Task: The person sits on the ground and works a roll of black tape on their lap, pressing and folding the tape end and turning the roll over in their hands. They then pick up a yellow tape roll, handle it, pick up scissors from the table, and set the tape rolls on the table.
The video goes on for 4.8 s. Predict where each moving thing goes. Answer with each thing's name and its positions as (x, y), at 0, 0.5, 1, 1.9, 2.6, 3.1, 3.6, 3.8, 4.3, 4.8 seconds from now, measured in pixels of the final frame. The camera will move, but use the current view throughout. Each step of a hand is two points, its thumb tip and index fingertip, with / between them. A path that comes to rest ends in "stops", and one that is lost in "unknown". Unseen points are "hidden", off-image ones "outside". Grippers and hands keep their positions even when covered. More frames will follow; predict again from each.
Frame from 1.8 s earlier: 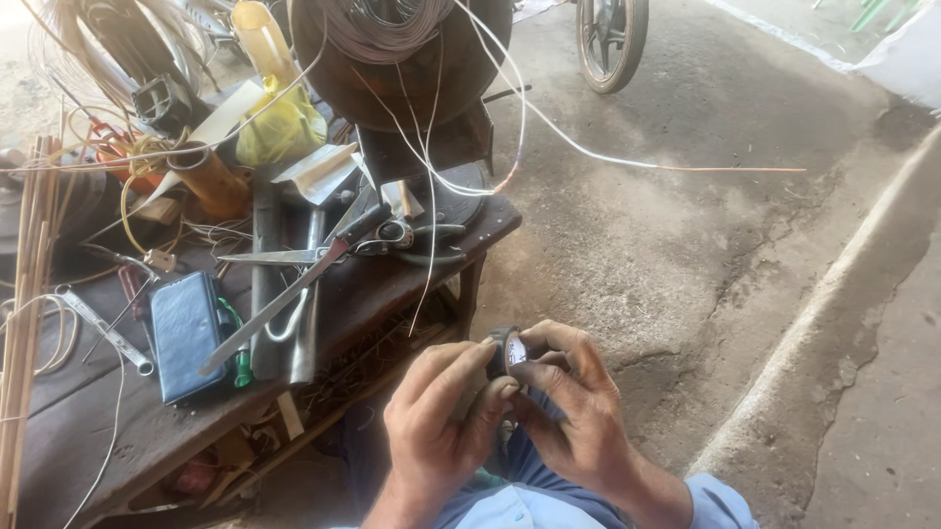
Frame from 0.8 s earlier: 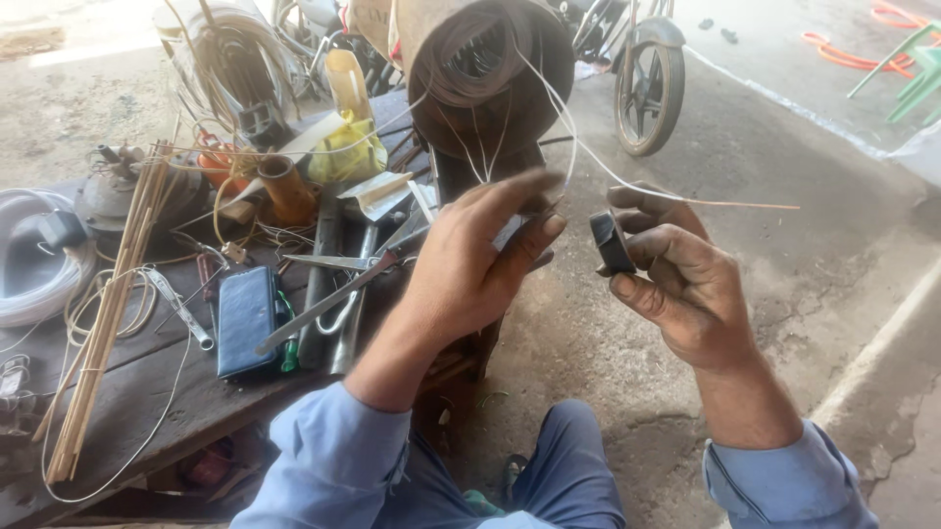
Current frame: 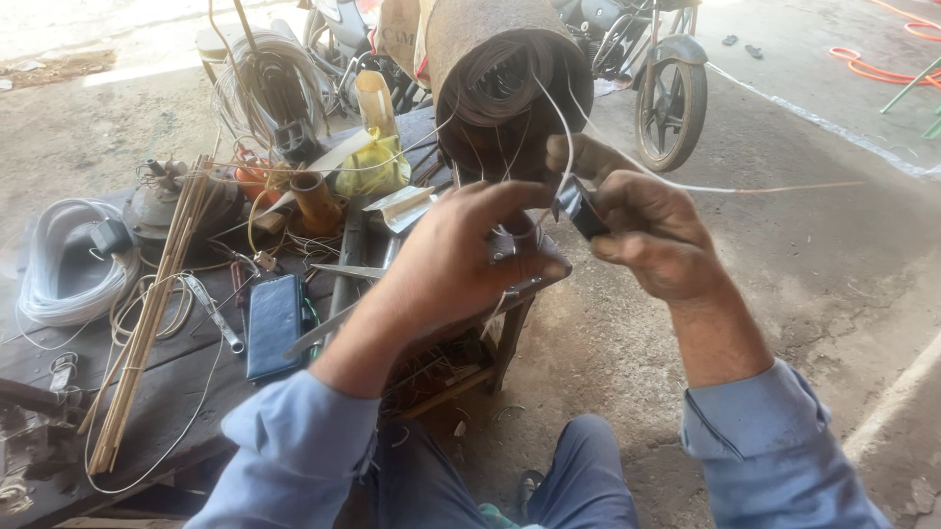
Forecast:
black tape roll: (582, 209) (561, 222) (560, 238) (556, 254) (522, 203) (571, 264) (539, 226) (539, 214) (555, 212) (581, 205)
spliced white wires: (548, 213) (532, 237) (528, 229) (533, 237) (560, 229) (545, 238) (560, 226) (567, 222) (578, 213) (581, 215)
left hand: (546, 255)/(545, 204) (530, 256)/(508, 188) (524, 249)/(526, 221) (521, 259)/(518, 240) (534, 258)/(537, 238) (531, 251)/(528, 236) (540, 259)/(542, 239) (551, 254)/(546, 241) (553, 253)/(541, 232) (580, 221)/(564, 162)
right hand: (606, 237)/(592, 223) (570, 252)/(563, 239) (579, 261)/(573, 259) (556, 232)/(528, 230) (552, 212)/(543, 190) (575, 233)/(551, 228) (576, 236)/(554, 207) (563, 226)/(566, 224) (578, 255)/(553, 214) (587, 196)/(592, 181)

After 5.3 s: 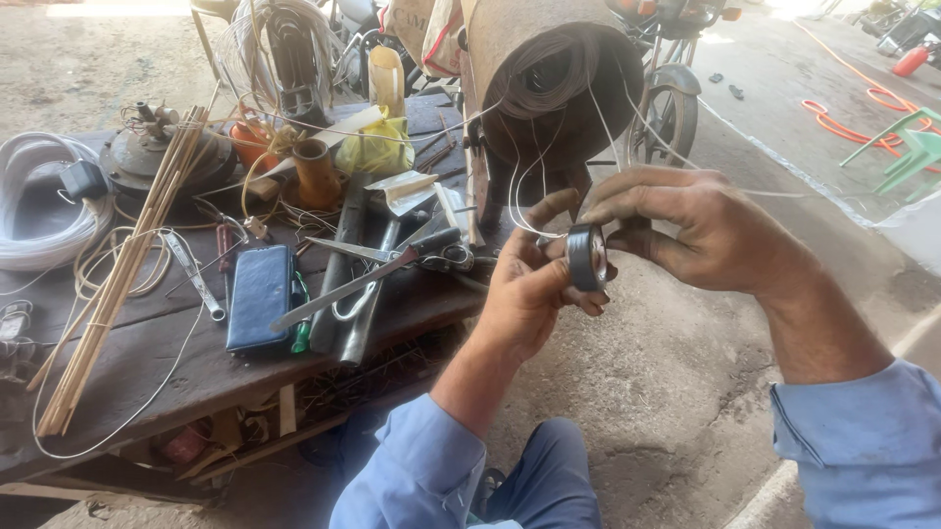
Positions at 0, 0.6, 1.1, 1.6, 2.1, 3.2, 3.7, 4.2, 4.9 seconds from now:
black tape roll: (587, 257) (571, 228) (557, 198) (579, 270) (553, 210) (533, 192) (577, 266) (553, 211) (550, 205)
spliced white wires: (576, 235) (556, 228) (568, 219) (570, 235) (541, 238) (548, 227) (572, 236) (561, 235) (561, 240)
left hand: (579, 256)/(574, 197) (547, 222)/(552, 179) (555, 229)/(549, 164) (569, 259)/(579, 241) (539, 240)/(531, 188) (496, 214)/(521, 179) (564, 260)/(573, 235) (534, 228)/(534, 177) (530, 230)/(542, 198)
right hand: (612, 240)/(596, 220) (586, 229)/(586, 203) (573, 214)/(608, 218) (586, 235)/(579, 228) (567, 225)/(592, 232) (553, 215)/(581, 222) (585, 239)/(581, 232) (565, 221)/(595, 227) (567, 238)/(600, 237)

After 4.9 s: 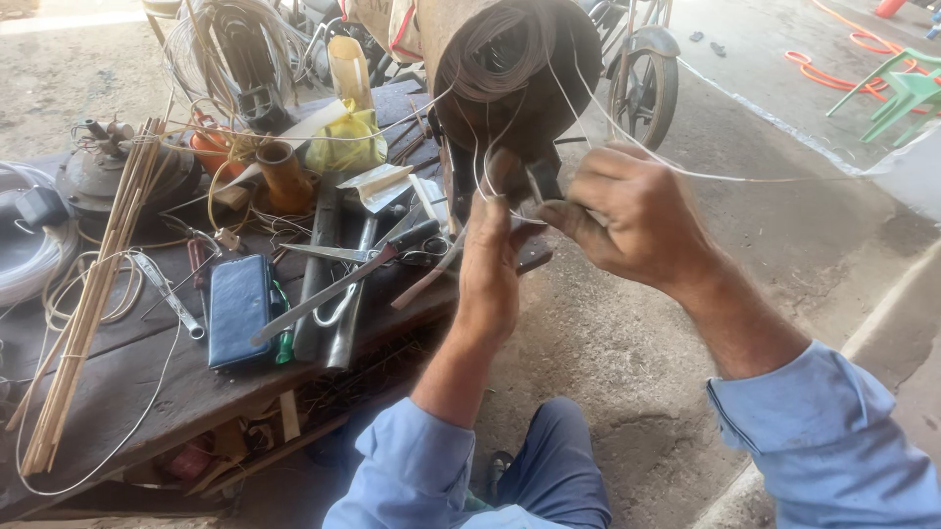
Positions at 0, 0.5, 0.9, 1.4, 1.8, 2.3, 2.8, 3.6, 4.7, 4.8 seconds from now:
black tape roll: (520, 185) (508, 240) (545, 238) (525, 193) (554, 266) (531, 211) (514, 253) (546, 205) (575, 244) (565, 245)
spliced white wires: (535, 220) (531, 231) (556, 225) (534, 226) (548, 232) (526, 226) (532, 235) (542, 221) (571, 213) (574, 215)
left hand: (502, 214)/(512, 179) (515, 234)/(535, 257) (545, 238)/(547, 196) (503, 219)/(520, 204) (535, 259)/(547, 249) (524, 231)/(522, 183) (513, 239)/(531, 256) (513, 219)/(500, 180) (598, 280)/(552, 231) (578, 271)/(541, 220)
right hand: (541, 218)/(576, 214) (555, 246)/(545, 226) (547, 203)/(566, 209) (538, 231)/(551, 219) (555, 231)/(552, 225) (531, 210)/(561, 223) (541, 256)/(541, 235) (545, 210)/(578, 224) (565, 198)/(597, 219) (565, 206)/(581, 212)

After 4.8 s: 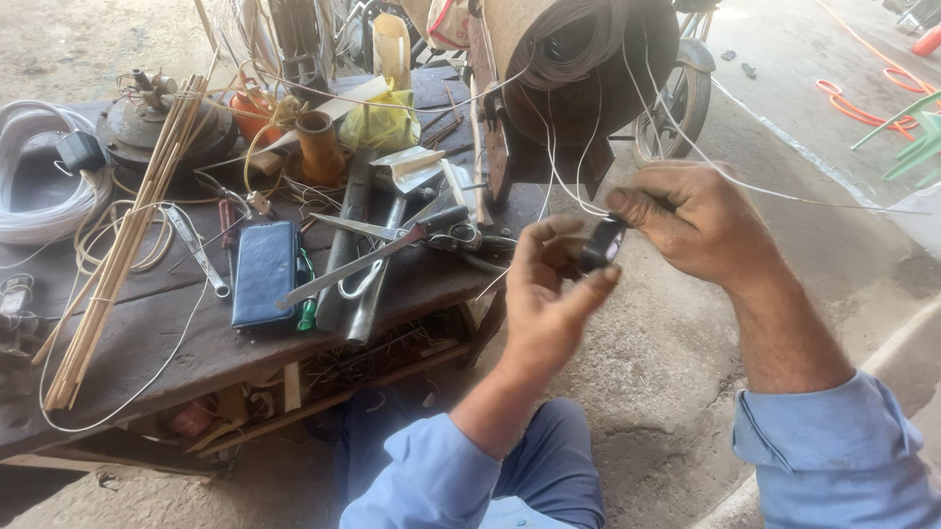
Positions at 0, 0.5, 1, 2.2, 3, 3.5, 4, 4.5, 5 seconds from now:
black tape roll: (601, 245) (595, 238) (599, 244) (566, 175) (619, 176) (624, 181) (603, 234) (573, 240) (599, 238)
spliced white wires: (613, 216) (608, 208) (616, 210) (587, 205) (630, 196) (640, 193) (610, 214) (614, 220) (612, 225)
left hand: (613, 273)/(578, 218) (606, 266)/(590, 157) (612, 281)/(578, 212) (566, 200)/(535, 174) (608, 204)/(591, 164) (603, 194)/(595, 154) (572, 210)/(580, 196) (569, 242)/(583, 209) (576, 235)/(581, 219)
right hand: (607, 206)/(619, 215) (615, 216)/(613, 216) (638, 216)/(624, 204) (599, 209)/(601, 211) (639, 198)/(655, 197) (648, 200)/(654, 191) (621, 221)/(614, 192) (598, 259)/(595, 223) (617, 237)/(600, 213)

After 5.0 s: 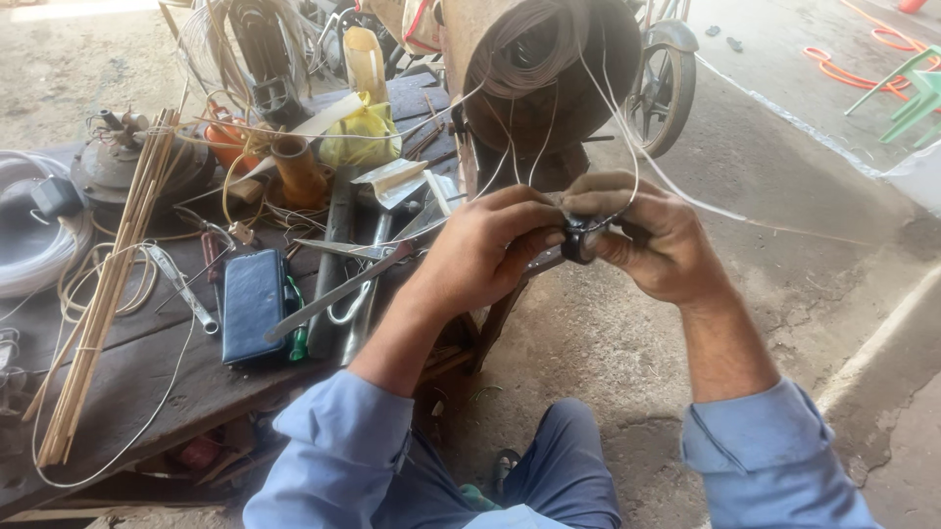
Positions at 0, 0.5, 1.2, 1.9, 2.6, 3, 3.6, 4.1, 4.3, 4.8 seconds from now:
black tape roll: (579, 240) (538, 262) (574, 250) (537, 205) (541, 266) (543, 209) (541, 198) (592, 261) (565, 257) (562, 243)
spliced white wires: (591, 225) (575, 232) (576, 227) (569, 220) (560, 230) (569, 216) (572, 220) (572, 225) (567, 223) (552, 225)
left hand: (555, 238)/(559, 221) (543, 256)/(558, 227) (545, 239)/(552, 223) (544, 254)/(544, 227) (521, 264)/(545, 230) (539, 242)/(543, 227) (550, 253)/(551, 230) (549, 240)/(553, 218) (543, 256)/(547, 226) (539, 238)/(533, 227)
right hand: (596, 238)/(577, 214) (594, 285)/(570, 256) (584, 250)/(570, 220) (550, 241)/(563, 194) (588, 278)/(559, 257) (556, 208)/(540, 206) (560, 224)/(560, 194) (607, 225)/(582, 231) (605, 263)/(578, 234) (567, 216)/(544, 215)

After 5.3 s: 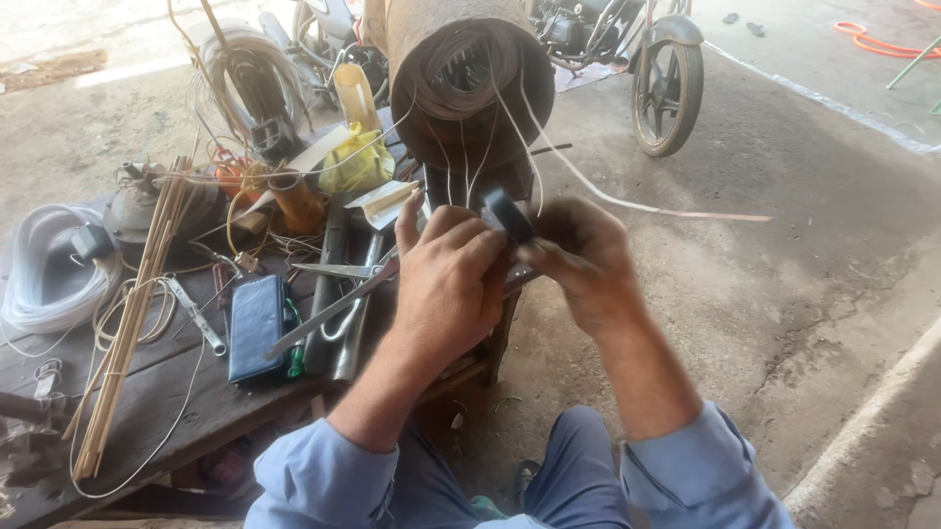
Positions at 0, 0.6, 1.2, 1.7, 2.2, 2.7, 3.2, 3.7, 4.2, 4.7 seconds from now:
black tape roll: (509, 217) (544, 246) (537, 243) (477, 204) (543, 258) (502, 232) (522, 250) (520, 234) (526, 228) (523, 236)
spliced white wires: (526, 228) (524, 220) (515, 221) (504, 220) (509, 236) (506, 226) (498, 239) (505, 225) (498, 232) (500, 221)
left hand: (505, 253)/(511, 240) (493, 232)/(504, 224) (486, 239)/(495, 233) (477, 251)/(490, 242) (477, 241)/(487, 237) (484, 245)/(490, 241) (475, 246)/(476, 240) (486, 252)/(489, 236) (472, 238)/(485, 238) (480, 238)/(486, 195)
right hand: (527, 239)/(517, 219) (568, 223)/(537, 229) (531, 209)/(516, 214) (496, 208)/(496, 187) (541, 215)/(524, 229) (492, 204)/(483, 210) (552, 219)/(526, 228) (500, 206)/(485, 215) (544, 212)/(522, 223) (522, 204)/(497, 212)

